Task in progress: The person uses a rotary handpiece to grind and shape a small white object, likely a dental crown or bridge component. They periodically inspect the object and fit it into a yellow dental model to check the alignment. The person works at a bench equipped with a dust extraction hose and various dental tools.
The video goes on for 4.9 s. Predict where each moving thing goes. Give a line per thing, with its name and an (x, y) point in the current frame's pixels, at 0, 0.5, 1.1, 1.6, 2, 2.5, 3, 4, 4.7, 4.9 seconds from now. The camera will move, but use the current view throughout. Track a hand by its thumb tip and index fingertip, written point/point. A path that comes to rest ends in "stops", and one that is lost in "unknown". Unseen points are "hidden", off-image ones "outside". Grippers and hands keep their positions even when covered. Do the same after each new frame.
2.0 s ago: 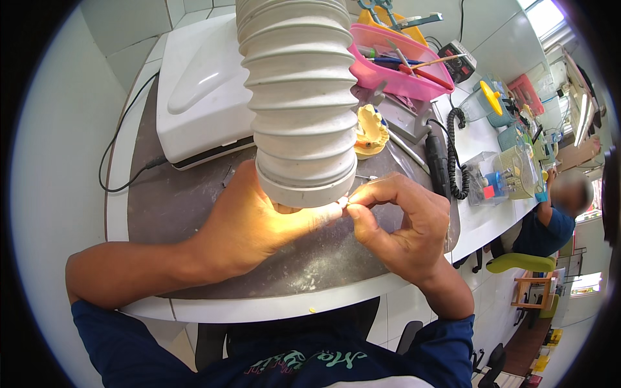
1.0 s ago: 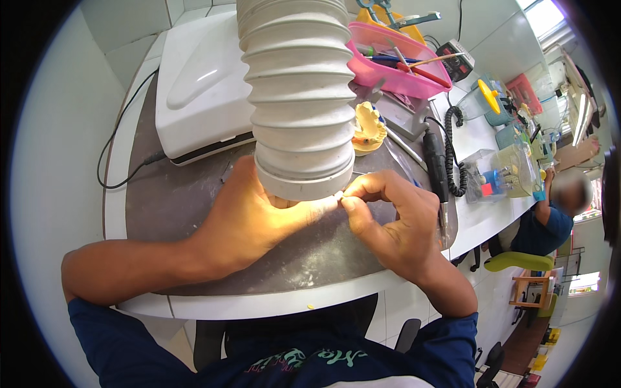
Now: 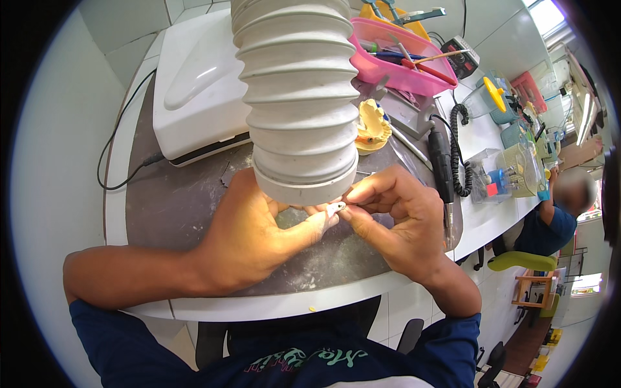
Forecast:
small white dental bridge: (335, 208) (333, 209) (335, 206) (321, 208) (343, 213) (349, 208) stops
black rotary handpiece: (441, 167) (441, 167) (441, 167) (441, 167) (445, 168) (469, 222) (428, 238) (433, 279) (432, 275) (431, 275)
left hand: (331, 216)/(330, 205) (332, 217)/(338, 194) (332, 203)/(334, 186) (322, 201)/(327, 182) (333, 209)/(340, 191) (327, 208)/(335, 191) (333, 224)/(339, 193) (340, 223)/(352, 193) (339, 222)/(350, 189) (339, 220)/(350, 188)
right hand: (346, 211)/(354, 194) (344, 214)/(355, 198) (348, 213)/(352, 200) (464, 180)/(471, 195) (446, 187)/(453, 209) (423, 206)/(418, 194) (365, 212)/(381, 190) (365, 255)/(388, 240) (371, 256)/(385, 232) (369, 254)/(383, 230)

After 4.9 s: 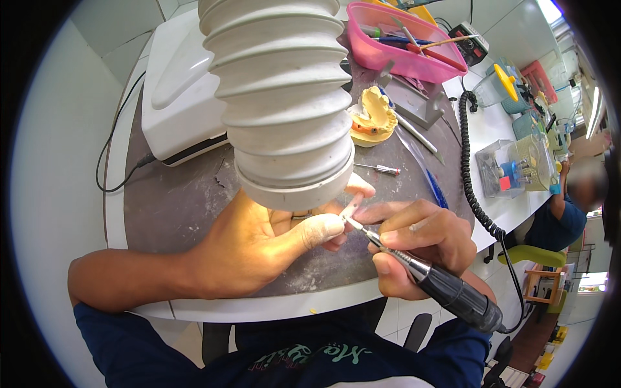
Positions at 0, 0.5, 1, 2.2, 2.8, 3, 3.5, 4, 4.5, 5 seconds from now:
small white dental bridge: (351, 207) (351, 206) (351, 204) (353, 199) (352, 199) (354, 203) (356, 210) (355, 215) stops
left hand: (340, 220)/(353, 184) (339, 221)/(354, 185) (337, 218)/(351, 180) (340, 215)/(348, 177) (339, 209)/(352, 186) (343, 219)/(352, 175) (339, 222)/(361, 189) (342, 221)/(370, 196) (346, 228)/(372, 203) (346, 227)/(373, 203)
right hand: (373, 256)/(388, 232) (373, 256)/(391, 230) (374, 253)/(388, 227) (371, 251)/(387, 226) (373, 253)/(389, 227) (385, 260)/(403, 231) (388, 260)/(400, 234) (379, 254)/(392, 237) stops

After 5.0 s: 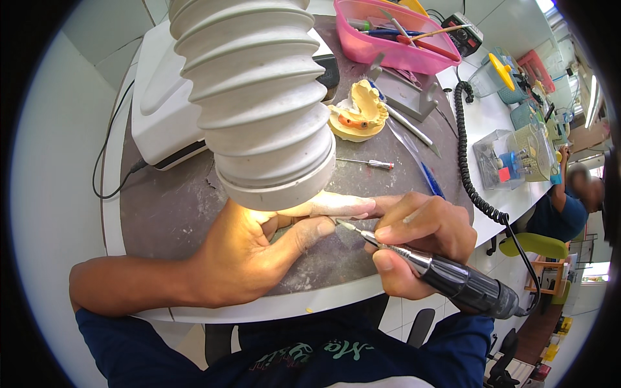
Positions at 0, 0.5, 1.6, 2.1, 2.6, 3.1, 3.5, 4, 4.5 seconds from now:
small white dental bridge: (347, 216) (347, 215) (350, 212) (341, 196) (344, 203) stops
black rotary handpiece: (443, 275) (443, 276) (442, 277) (440, 280) (435, 287) (432, 285) (431, 288) stops
left hand: (336, 225)/(364, 199) (335, 223)/(363, 198) (334, 219)/(355, 193) (327, 207)/(342, 170) (332, 217)/(345, 174) (332, 215)/(348, 171) (330, 211)/(344, 170) stops
right hand: (371, 251)/(381, 234) (373, 251)/(383, 234) (372, 253)/(384, 232) (374, 253)/(394, 231) (369, 250)/(392, 234) (366, 248)/(383, 228) (363, 249)/(379, 231) (362, 247)/(379, 233) (363, 255)/(382, 238)

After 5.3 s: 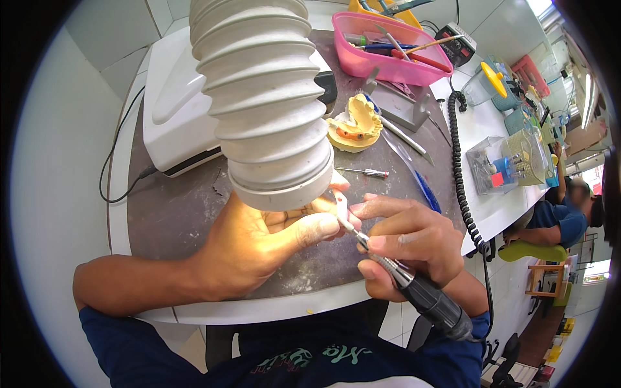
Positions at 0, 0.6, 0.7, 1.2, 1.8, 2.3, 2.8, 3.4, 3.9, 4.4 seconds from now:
small white dental bridge: (341, 205) (336, 198) (333, 199) (326, 194) (326, 200) (331, 195) (340, 210) (360, 208) (360, 208) (359, 202)
black rotary handpiece: (417, 289) (516, 194) (492, 183) (460, 187) stops
yellow dental model: (354, 124) (354, 124) (354, 124) (354, 124) (354, 124) (354, 124) (354, 124) (354, 124) (364, 162) (301, 207)
blue and clear toothbrush: (411, 169) (411, 169) (411, 169) (407, 160) (387, 221) (449, 228) (399, 157) stops
left hand: (332, 221)/(335, 178) (332, 216)/(341, 174) (330, 213)/(340, 175) (324, 207)/(332, 176) (318, 212)/(326, 186) (318, 217)/(336, 189) (321, 218)/(358, 169) (308, 204)/(311, 193) (281, 242)/(287, 226) (279, 244)/(279, 200)
right hand: (360, 260)/(376, 239) (477, 189)/(470, 195) (465, 189)/(467, 182) (426, 176)/(434, 156) (410, 248)/(404, 216) (451, 219)/(444, 193) (380, 218)/(378, 192) (386, 172)/(389, 149) (384, 187)/(388, 166) (368, 211)/(365, 191)

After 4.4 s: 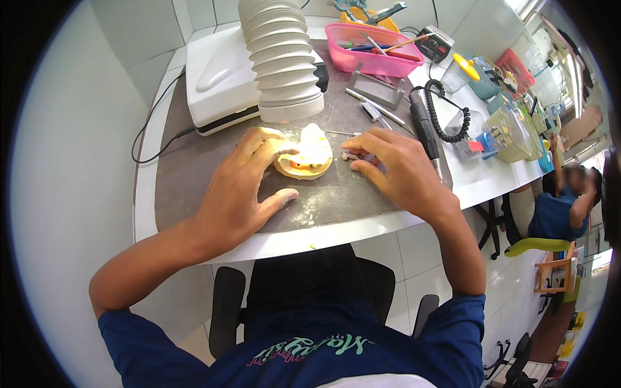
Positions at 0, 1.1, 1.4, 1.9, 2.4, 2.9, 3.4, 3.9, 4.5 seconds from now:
small white dental bridge: (350, 156) (359, 145) (343, 142) (312, 154) (316, 154) (314, 156) (317, 159) (318, 160) (312, 160)
left hand: (287, 191)/(288, 148) (291, 170)/(287, 125) (293, 171)/(289, 125) (296, 174)/(294, 133) (296, 174)/(292, 132) (297, 176)/(295, 133) (299, 177)/(297, 136) (296, 178)/(294, 143) (285, 175)/(286, 140)
right hand: (358, 162)/(355, 147) (367, 148)/(366, 140) (349, 150)/(350, 136) (316, 163)/(317, 151) (326, 151)/(320, 148) (322, 159)/(318, 152) (320, 159)/(326, 156) (372, 123)/(374, 119) (365, 152)/(365, 143)

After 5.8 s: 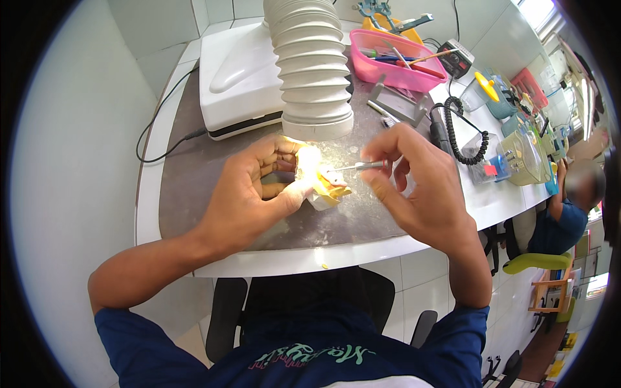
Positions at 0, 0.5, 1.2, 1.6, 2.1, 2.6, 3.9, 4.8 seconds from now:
small white dental bridge: (333, 178) (328, 178) (332, 180) (332, 179) (328, 174) (328, 173) (334, 218) (342, 195)
yellow dental model: (320, 178) (315, 180) (320, 180) (320, 180) (320, 182) (319, 180) (333, 188) (324, 197)
small metal screwdriver: (359, 166) (352, 171) (359, 173) (357, 174) (356, 166) (353, 142) stops
left hand: (304, 193)/(307, 153) (304, 196)/(304, 153) (309, 195)/(310, 152) (308, 197)/(308, 154) (311, 191)/(305, 158) (316, 189)/(302, 157) (304, 212)/(310, 195) (321, 217)/(314, 173)
right hand: (364, 163)/(374, 156) (362, 172)/(374, 166) (363, 181)/(375, 176) (364, 179)/(374, 171) (363, 169)/(369, 161) (382, 138)/(392, 123) (345, 209)/(354, 199) (348, 221)/(346, 202)

